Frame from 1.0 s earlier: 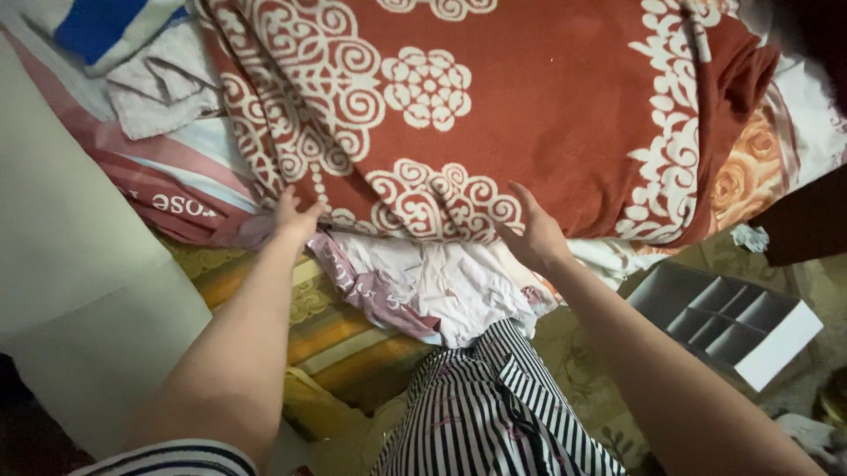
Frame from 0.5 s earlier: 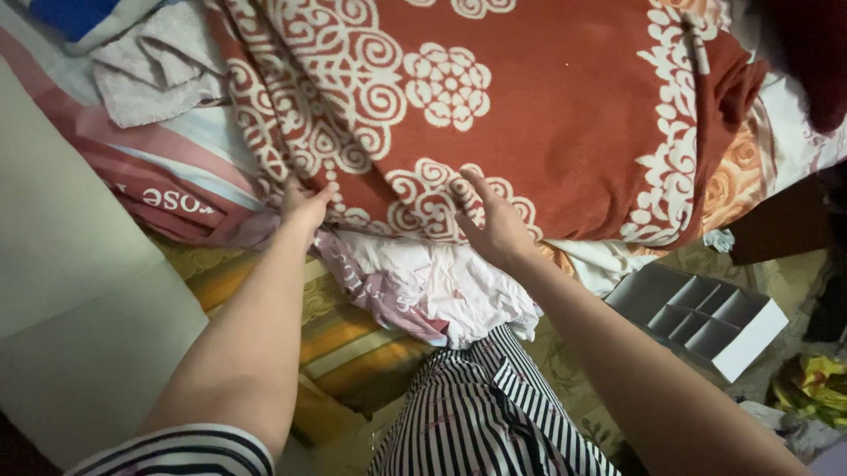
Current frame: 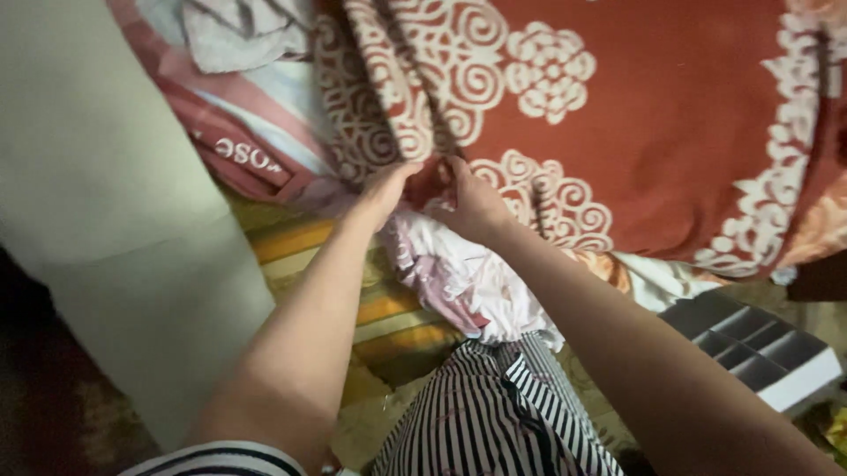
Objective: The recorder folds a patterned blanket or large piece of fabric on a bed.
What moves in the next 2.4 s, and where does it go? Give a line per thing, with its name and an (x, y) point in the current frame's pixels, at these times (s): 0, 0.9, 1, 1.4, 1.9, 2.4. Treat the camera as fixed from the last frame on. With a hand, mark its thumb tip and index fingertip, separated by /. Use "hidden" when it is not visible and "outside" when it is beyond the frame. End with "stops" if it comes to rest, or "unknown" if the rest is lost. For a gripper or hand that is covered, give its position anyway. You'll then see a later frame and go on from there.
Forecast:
rust-red blanket with white floral pattern: (589, 93) (571, 93) (566, 93) (556, 98) (540, 114) (559, 122)
left hand: (417, 164)/(422, 164) (384, 159)/(375, 146) (381, 155)/(374, 142) (315, 143)/(328, 141) (264, 173)/(250, 159) (438, 212)/(441, 171)
right hand: (429, 213)/(449, 158) (434, 187)/(444, 158) (416, 190)/(438, 153) (326, 199)/(353, 173) (335, 244)/(335, 193) (492, 227)/(514, 182)

